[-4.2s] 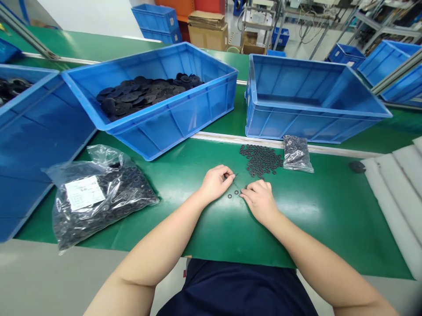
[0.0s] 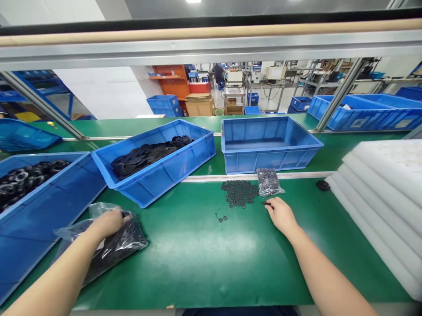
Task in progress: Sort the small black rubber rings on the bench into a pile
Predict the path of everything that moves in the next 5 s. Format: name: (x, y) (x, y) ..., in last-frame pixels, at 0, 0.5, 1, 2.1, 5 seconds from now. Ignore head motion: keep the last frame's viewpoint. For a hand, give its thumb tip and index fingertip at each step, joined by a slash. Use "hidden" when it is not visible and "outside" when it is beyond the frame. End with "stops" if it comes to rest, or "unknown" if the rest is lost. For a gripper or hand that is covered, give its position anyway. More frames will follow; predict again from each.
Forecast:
handful of black rubber rings: hidden (125, 216) hidden (187, 205) (190, 211)
right hand: (268, 205)/(266, 205) (266, 208)/(262, 206) (262, 209)/(260, 208) (262, 208)/(261, 205) (230, 216)/(230, 217)

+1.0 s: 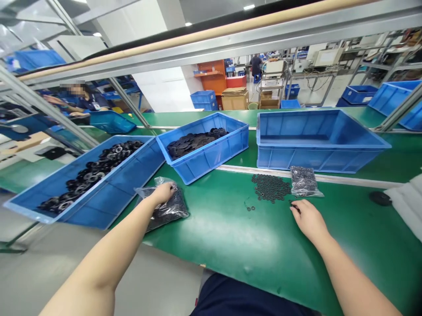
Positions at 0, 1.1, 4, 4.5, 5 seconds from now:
handful of black rubber rings: hidden (221, 189) (223, 194) (226, 192) (232, 191)
right hand: (293, 207)/(291, 207) (294, 207)/(293, 204) (259, 207)/(258, 208) (253, 210)/(251, 211) (282, 204)/(284, 202)

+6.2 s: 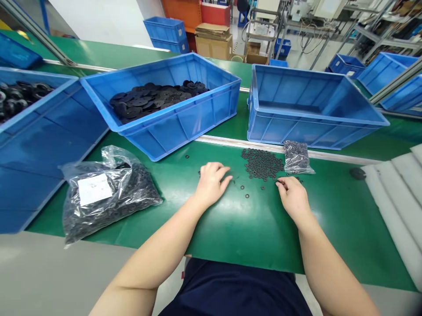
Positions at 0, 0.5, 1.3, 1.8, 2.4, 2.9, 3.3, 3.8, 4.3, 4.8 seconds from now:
handful of black rubber rings: hidden (214, 170) (215, 171) (215, 171) (211, 174) (211, 174) (202, 173) (202, 175) stops
small black rubber ring: (247, 196) (246, 196) (244, 197) (247, 196) (256, 189) (255, 188) (255, 188) (255, 188) (255, 188) hidden
left hand: (230, 177)/(230, 170) (220, 172)/(218, 169) (218, 172)/(221, 171) (221, 172)/(219, 170) (232, 179)/(232, 178) (246, 198)/(248, 197) (232, 180)/(230, 176) (219, 173)/(218, 174) (225, 174)/(225, 175) (236, 187)/(234, 188)
right hand: (278, 183)/(275, 182) (247, 197)/(243, 196) (246, 201)/(244, 198) (249, 194)/(248, 194) (265, 187)/(261, 185) (278, 183)/(276, 183) (269, 186)/(266, 186) (245, 198)/(243, 200) (282, 177)/(280, 175) (243, 188)/(241, 188)

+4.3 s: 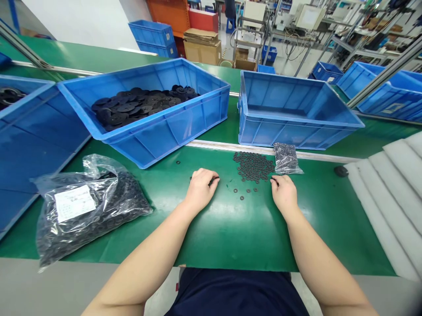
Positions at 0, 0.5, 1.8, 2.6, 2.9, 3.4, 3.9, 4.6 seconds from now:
left hand: (218, 179)/(218, 180) (229, 191)/(228, 192) (215, 180)/(217, 179) (226, 189)/(224, 185) (218, 186)/(211, 178) (233, 198)/(231, 193) (231, 196)/(229, 190) (230, 190)/(228, 190)
right hand: (274, 179)/(272, 177) (237, 192)/(235, 192) (289, 178)/(292, 176) (264, 187)/(262, 187) (239, 200)/(234, 200) (240, 198)/(236, 198) (239, 196)/(236, 198) (274, 183)/(274, 183)

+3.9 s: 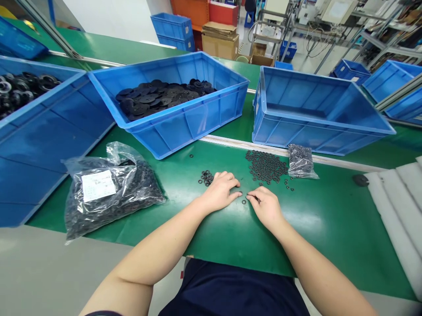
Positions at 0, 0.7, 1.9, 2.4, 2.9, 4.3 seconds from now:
handful of black rubber rings: (206, 178) (206, 178) (219, 183) (219, 183) (221, 183) (204, 181)
left hand: (241, 194)/(239, 188) (240, 188)/(239, 188) (220, 175)/(220, 172) (221, 174)/(218, 174) (221, 178)/(223, 177) (237, 193)/(235, 189)
right hand: (249, 195)/(245, 196) (286, 186)/(285, 186) (241, 217)/(239, 217) (245, 202)/(242, 203) (251, 192)/(250, 191) (251, 194)/(247, 195)

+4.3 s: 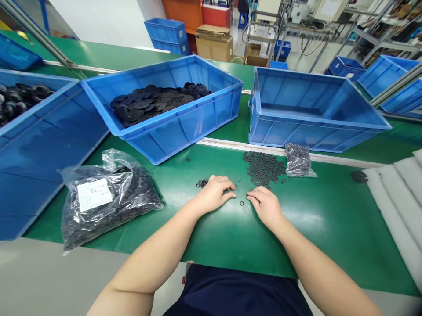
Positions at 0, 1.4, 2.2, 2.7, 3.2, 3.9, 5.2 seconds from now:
handful of black rubber rings: (202, 183) (222, 193) (222, 193) (222, 193) (222, 189) hidden (223, 190)
left hand: (236, 195)/(234, 191) (225, 185)/(226, 183) (226, 186)/(225, 186) (225, 179)/(223, 182) (228, 183)/(224, 184) (231, 187)/(230, 187) (228, 183)/(226, 180)
right hand: (250, 195)/(246, 196) (286, 186)/(284, 186) (291, 182)/(289, 182) (250, 203)/(246, 202) (243, 206)/(240, 205) (291, 180)/(290, 178) (239, 201)/(236, 202)

